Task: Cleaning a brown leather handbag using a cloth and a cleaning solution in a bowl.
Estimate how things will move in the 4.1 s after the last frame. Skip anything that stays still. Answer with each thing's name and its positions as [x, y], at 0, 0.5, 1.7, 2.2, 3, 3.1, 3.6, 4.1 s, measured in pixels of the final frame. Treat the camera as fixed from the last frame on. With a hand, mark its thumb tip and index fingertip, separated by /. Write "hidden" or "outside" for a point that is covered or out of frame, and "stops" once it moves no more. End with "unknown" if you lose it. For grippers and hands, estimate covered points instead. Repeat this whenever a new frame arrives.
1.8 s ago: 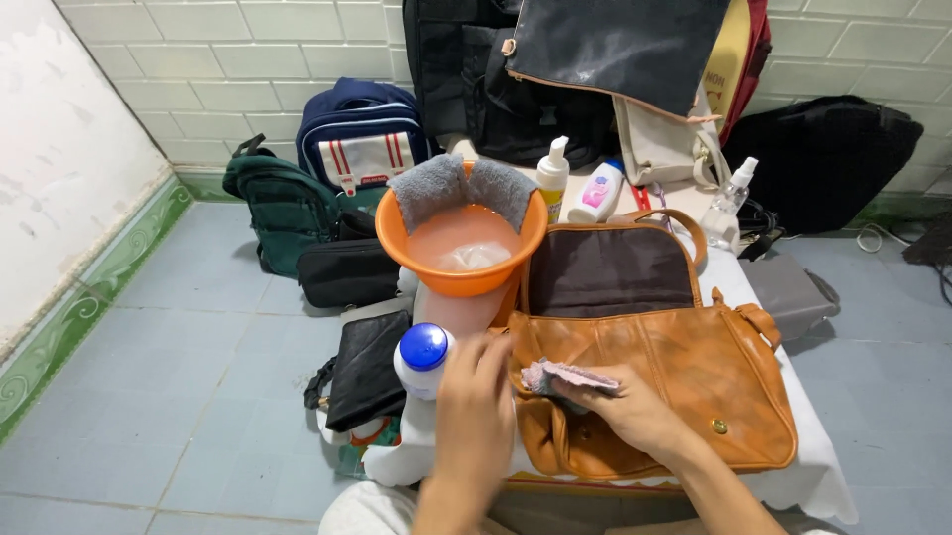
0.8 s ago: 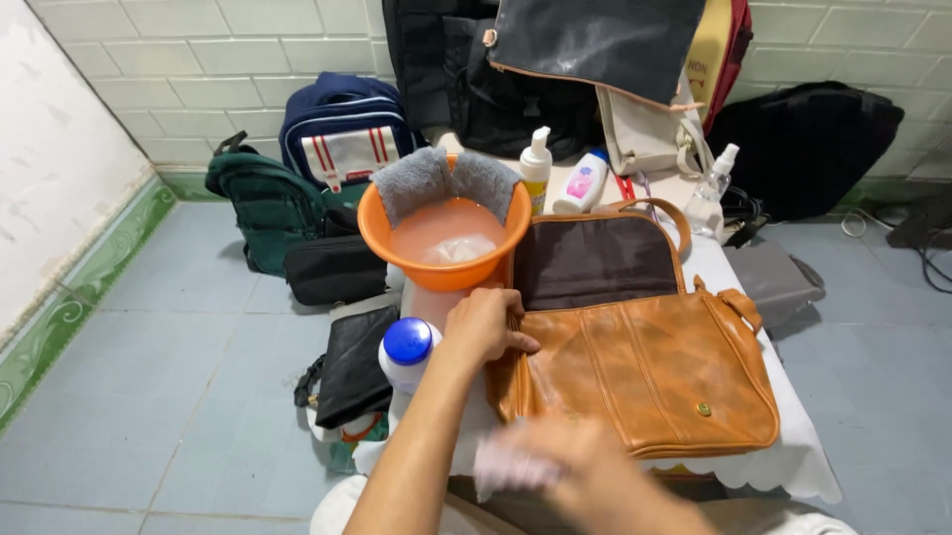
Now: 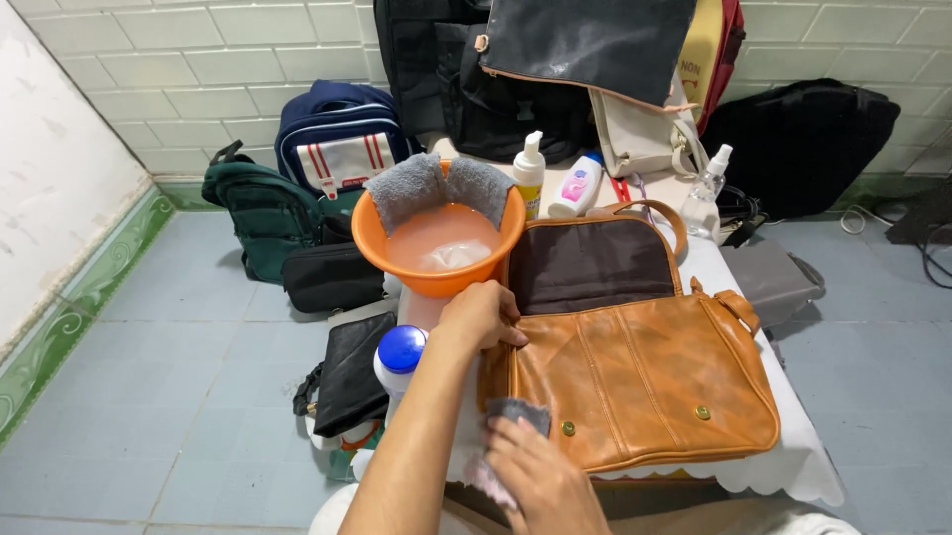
brown leather handbag: [628, 372] [632, 369] [632, 364] [638, 365] [643, 359] [640, 365] [601, 376] [617, 365]
small grey and pink cleaning cloth: [509, 438] [564, 511] [519, 418] [549, 443] [547, 446] [561, 436] [671, 314] [483, 383]
left hand: [518, 348]/[513, 321] [543, 384]/[540, 362] [552, 372]/[531, 371] [554, 376]/[530, 370] [550, 366]/[535, 324] [538, 390]/[519, 364] [612, 418]/[540, 389] [606, 435]/[558, 393]
right hand: [505, 488]/[490, 454] [572, 512]/[561, 491] [521, 471]/[490, 429] [583, 488]/[525, 431] [572, 479]/[537, 432] [585, 463]/[542, 418] [680, 362]/[660, 329] [509, 430]/[460, 390]

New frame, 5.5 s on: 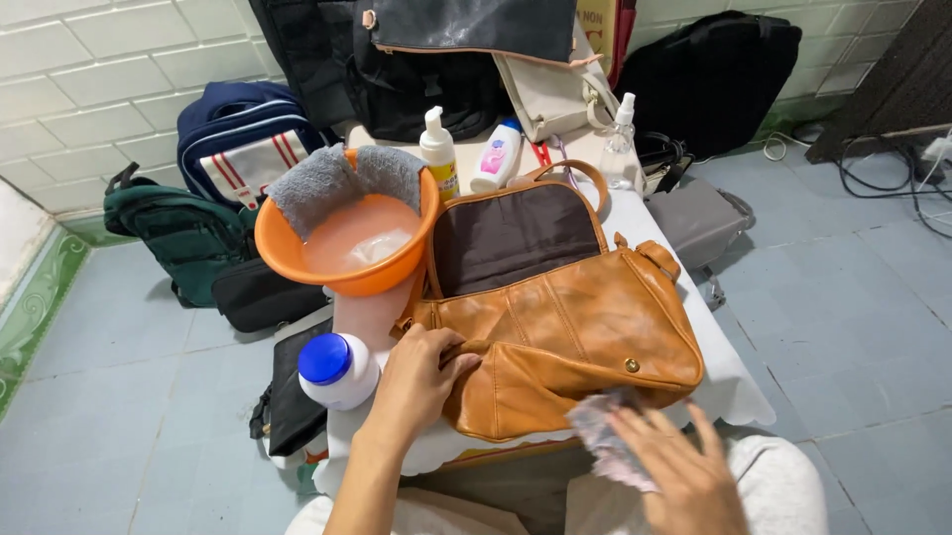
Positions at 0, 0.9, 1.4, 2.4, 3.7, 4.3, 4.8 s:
brown leather handbag: [558, 330] [532, 328] [530, 325] [550, 327] [555, 330] [551, 331] [560, 329]
small grey and pink cleaning cloth: [610, 434] [555, 224] [590, 261] [462, 284] [484, 307] [666, 202] [568, 352]
left hand: [475, 362]/[459, 356] [465, 410]/[471, 397] [469, 407]/[472, 395] [525, 413]/[447, 344] [521, 421]/[439, 343] [570, 385]/[481, 301] [567, 393]/[504, 292]
right hand: [653, 471]/[615, 423] [533, 209]/[524, 166] [587, 246]/[565, 237] [462, 312]/[452, 287] [476, 352]/[444, 307] [664, 171]/[643, 165] [585, 385]/[554, 366]

